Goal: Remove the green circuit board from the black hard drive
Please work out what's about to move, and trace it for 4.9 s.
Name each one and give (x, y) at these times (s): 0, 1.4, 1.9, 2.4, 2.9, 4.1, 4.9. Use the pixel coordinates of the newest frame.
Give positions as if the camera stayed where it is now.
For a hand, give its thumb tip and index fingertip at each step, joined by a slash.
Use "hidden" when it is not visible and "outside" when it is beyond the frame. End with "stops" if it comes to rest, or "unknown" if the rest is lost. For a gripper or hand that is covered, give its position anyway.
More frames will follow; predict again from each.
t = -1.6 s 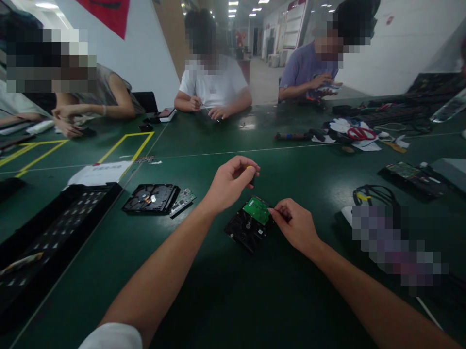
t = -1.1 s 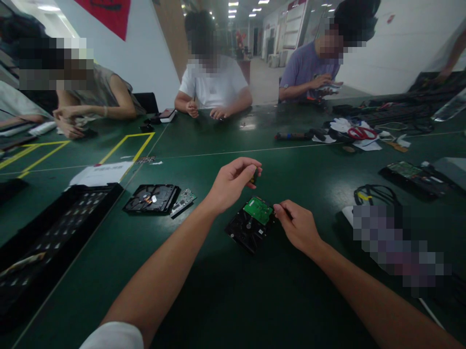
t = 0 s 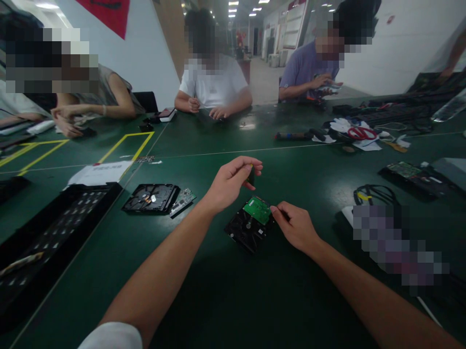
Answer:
left hand: (253, 166)/(262, 165) (259, 169)/(261, 167) (262, 170)/(255, 169) (262, 172)/(269, 167) (262, 170)/(251, 170) (256, 165)/(262, 168) (264, 173)/(268, 171)
right hand: (272, 207)/(277, 218) (272, 209)/(270, 207) (266, 217)/(269, 205) stops

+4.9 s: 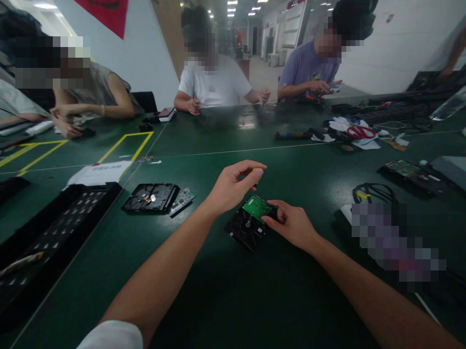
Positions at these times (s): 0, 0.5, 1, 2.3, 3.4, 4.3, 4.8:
left hand: (264, 171)/(268, 170) (261, 168)/(264, 171) (260, 167)/(258, 169) (262, 170)/(257, 170) (252, 163)/(259, 166) (255, 165)/(261, 162) (264, 172)/(258, 169)

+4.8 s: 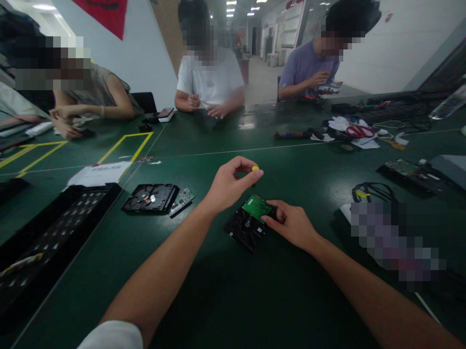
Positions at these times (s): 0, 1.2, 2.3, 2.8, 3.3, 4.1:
left hand: (263, 172)/(257, 169) (255, 165)/(261, 164) (261, 170)/(252, 169) (250, 163)/(259, 164) (261, 170)/(254, 168) (258, 169)/(261, 169)

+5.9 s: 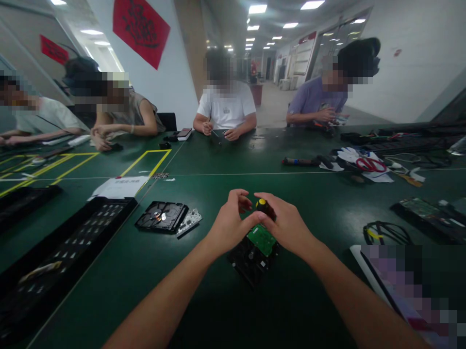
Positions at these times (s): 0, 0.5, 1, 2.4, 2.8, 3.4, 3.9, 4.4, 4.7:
yellow and black screwdriver: (264, 209) (252, 202) (256, 200) stops
left hand: (261, 214)/(249, 195) (268, 271)/(258, 232) (259, 261)/(254, 228) (257, 256)/(257, 232) stops
right hand: (258, 212)/(254, 196) (246, 189)/(248, 197) (255, 190)/(259, 191) (258, 189)/(252, 186) (258, 188)/(253, 190) (256, 192)/(255, 192) (258, 191)/(250, 189) (255, 197)/(257, 193) (256, 193)/(252, 195)

